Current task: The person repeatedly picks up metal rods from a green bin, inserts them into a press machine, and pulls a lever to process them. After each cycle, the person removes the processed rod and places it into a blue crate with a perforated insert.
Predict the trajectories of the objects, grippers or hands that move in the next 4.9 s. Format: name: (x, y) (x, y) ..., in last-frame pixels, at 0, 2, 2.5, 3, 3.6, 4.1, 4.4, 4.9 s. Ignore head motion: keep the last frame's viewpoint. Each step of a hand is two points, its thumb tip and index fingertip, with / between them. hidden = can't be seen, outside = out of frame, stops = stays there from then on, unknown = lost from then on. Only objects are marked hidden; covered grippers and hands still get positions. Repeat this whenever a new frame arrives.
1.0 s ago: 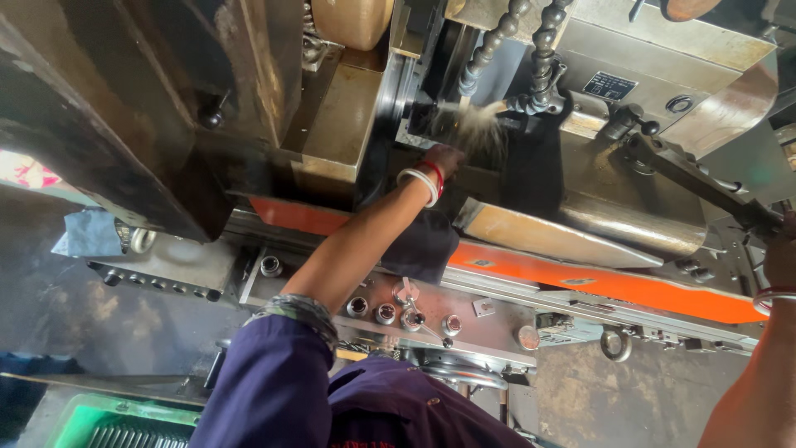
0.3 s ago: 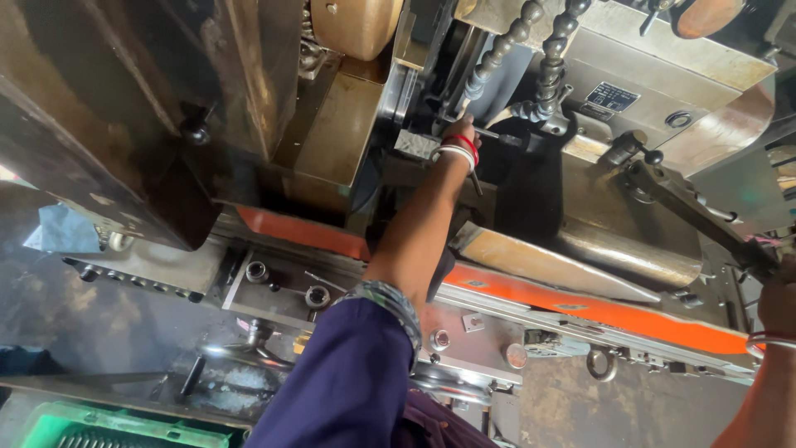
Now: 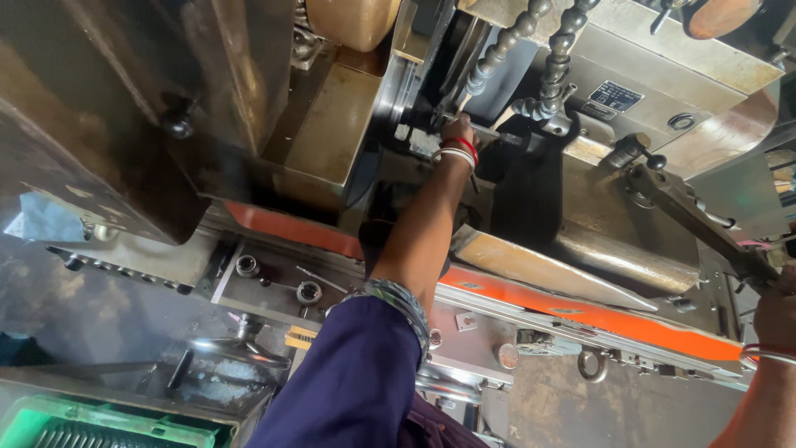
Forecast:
long metal machine lever: (703, 227) hidden (704, 212) (697, 217) (689, 223) (678, 230) (684, 236) (644, 224)
steel rod: (490, 132) (446, 135) (456, 133) (458, 137) (445, 139) (446, 137) (444, 137) (377, 147)
steel rod: (471, 174) (458, 126) (469, 120) (476, 123) (463, 126) stops
small metal drive clamp: (438, 119) (419, 128) (425, 134) (425, 139) (416, 142) (417, 141) (414, 141) (350, 152)
left hand: (469, 91)/(475, 110) (443, 98)/(444, 104) (446, 98)/(447, 97) (444, 102)/(447, 99) (435, 105)/(436, 100) (434, 105)/(435, 99) (430, 103)/(434, 97) (461, 111)/(462, 103)

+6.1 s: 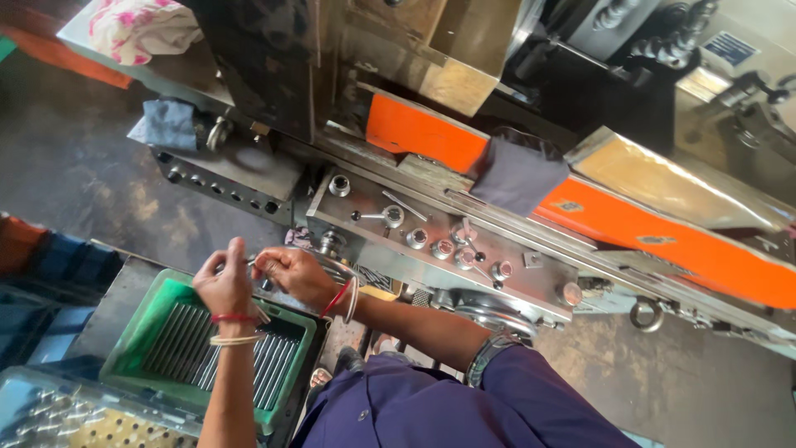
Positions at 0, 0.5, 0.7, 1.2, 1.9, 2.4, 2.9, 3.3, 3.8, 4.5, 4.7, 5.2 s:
steel rod: (259, 264) (233, 284) (226, 298) (210, 325) (191, 357) hidden hidden hidden hidden hidden hidden hidden
steel rod: hidden hidden hidden hidden hidden hidden (108, 411) (195, 368) (249, 353) (259, 348) (253, 360) (245, 386)
small metal drive clamp: (224, 266) (193, 291) (189, 307) (142, 351) outside outside (115, 438) (148, 386) (222, 343) (221, 351) (221, 354) hidden
small hex key: hidden hidden hidden hidden (180, 363) (188, 374) (189, 342) hidden hidden hidden hidden hidden
left hand: (235, 238)/(243, 258) (202, 261)/(212, 280) (199, 278)/(205, 296) (149, 321)/(167, 337) outside (80, 410)/(71, 420) (72, 408)/(87, 416) (109, 368)/(141, 372) (208, 321)/(229, 320) (236, 333)/(251, 343) (242, 338)/(254, 352) (205, 317)/(209, 332)
right hand: (258, 260)/(255, 275) (244, 278)/(237, 294) (235, 289)/(233, 306) (211, 334)/(213, 328) (191, 359)/(189, 357) (190, 381)/(191, 376) (203, 364)/(195, 350) (233, 357)/(249, 353) (277, 372)/(277, 359) (266, 380)/(262, 371) (268, 379)/(272, 375) (285, 355)/(307, 364)

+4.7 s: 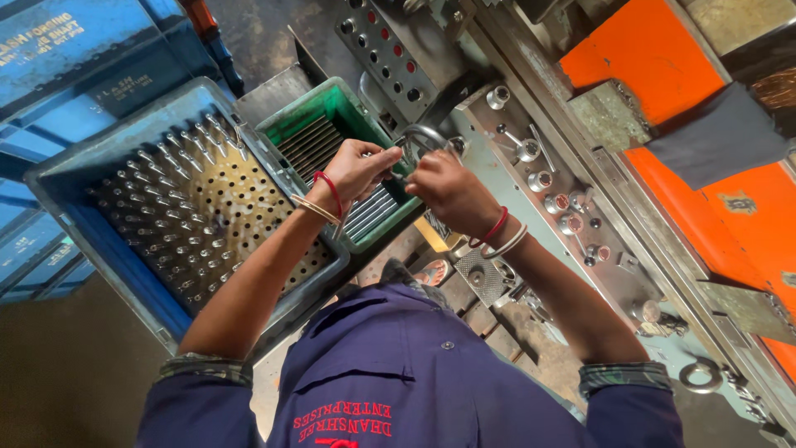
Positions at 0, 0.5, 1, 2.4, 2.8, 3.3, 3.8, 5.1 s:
steel rod: (393, 175) (384, 187) (317, 187) hidden hidden hidden (784, 128) (787, 123)
left hand: (399, 150)/(395, 170) (391, 109)/(386, 123) (315, 134)/(319, 134) outside (795, 129)/(791, 130) (784, 134)/(781, 136) outside outside
right hand: (413, 187)/(413, 188) (436, 176)/(441, 198) (522, 331)/(529, 348) outside outside outside outside outside

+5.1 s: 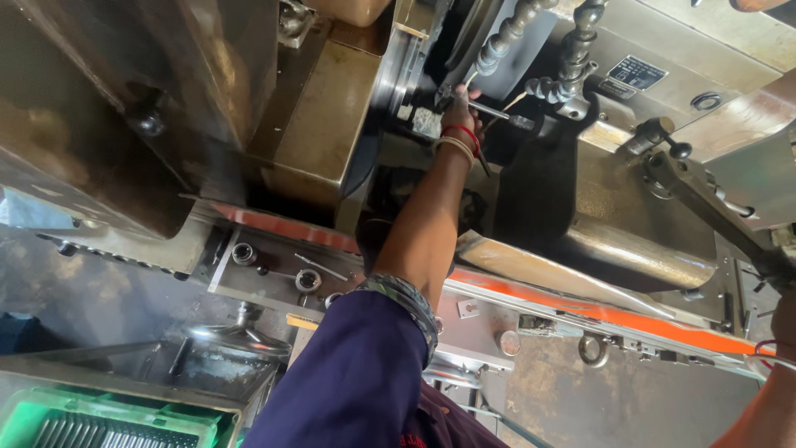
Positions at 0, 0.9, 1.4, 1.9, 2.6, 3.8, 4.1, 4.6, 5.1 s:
long metal machine lever: (711, 214) (710, 218) (710, 220) (706, 195) stops
steel rod: (485, 108) (448, 123) (465, 116) (488, 136) (108, 304) outside outside outside hidden
steel rod: (480, 156) (479, 124) (479, 106) (478, 103) hidden hidden hidden hidden hidden
small metal drive clamp: (450, 95) (420, 113) (426, 116) (316, 177) (98, 298) outside outside outside outside
left hand: (459, 62)/(483, 77) (448, 85)/(452, 92) (445, 78)/(448, 75) (489, 85)/(496, 88) (99, 286)/(94, 280) outside outside outside outside

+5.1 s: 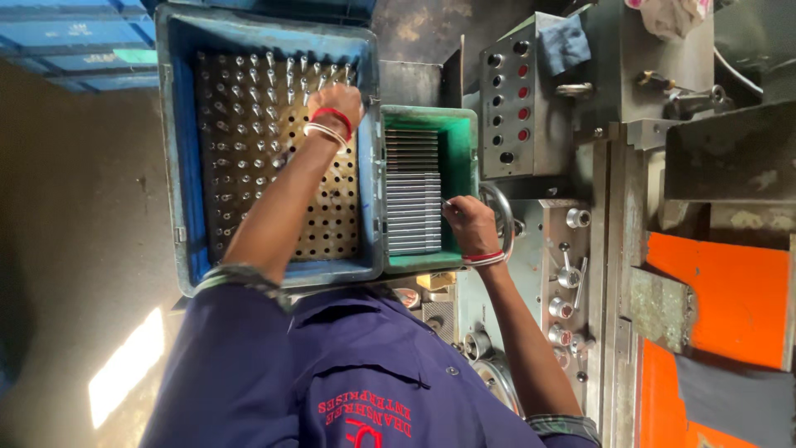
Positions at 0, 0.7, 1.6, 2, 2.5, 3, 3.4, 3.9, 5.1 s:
steel rod: hidden (450, 194) (499, 266) (490, 268) (493, 227) (386, 212) (463, 229) (759, 320) hidden
small metal drive clamp: (332, 151) (411, 157) (487, 230) (488, 235) (509, 203) (596, 233) (677, 261) outside hidden
left hand: (365, 98)/(357, 100) (423, 123)/(422, 145) (516, 240)/(495, 249) (517, 244)/(504, 258) (523, 187)/(514, 198) (413, 173)/(417, 174) (505, 191)/(506, 195) outside outside
right hand: (441, 206)/(446, 202) (481, 221)/(484, 232) (507, 297)/(513, 290) (499, 290)/(488, 308) (555, 304)/(532, 324) (495, 445)/(480, 447) outside outside outside

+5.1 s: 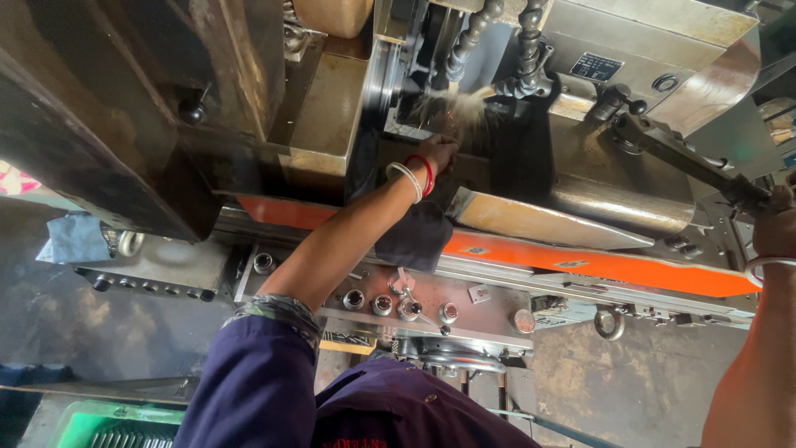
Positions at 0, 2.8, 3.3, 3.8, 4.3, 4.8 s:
steel rod: hidden (465, 101) (455, 106) (444, 110) (446, 117) hidden
steel rod: hidden (469, 141) (466, 120) (463, 100) (458, 99) (447, 108)
small metal drive clamp: hidden (431, 89) (422, 102) (414, 115) (414, 120) hidden
left hand: (468, 136)/(469, 134) (442, 59)/(446, 72) (449, 92)/(442, 107) (429, 79)/(429, 77) (426, 81)/(439, 72) (436, 111)/(424, 94)
right hand: (781, 175)/(774, 184) (754, 221)/(756, 223) unknown

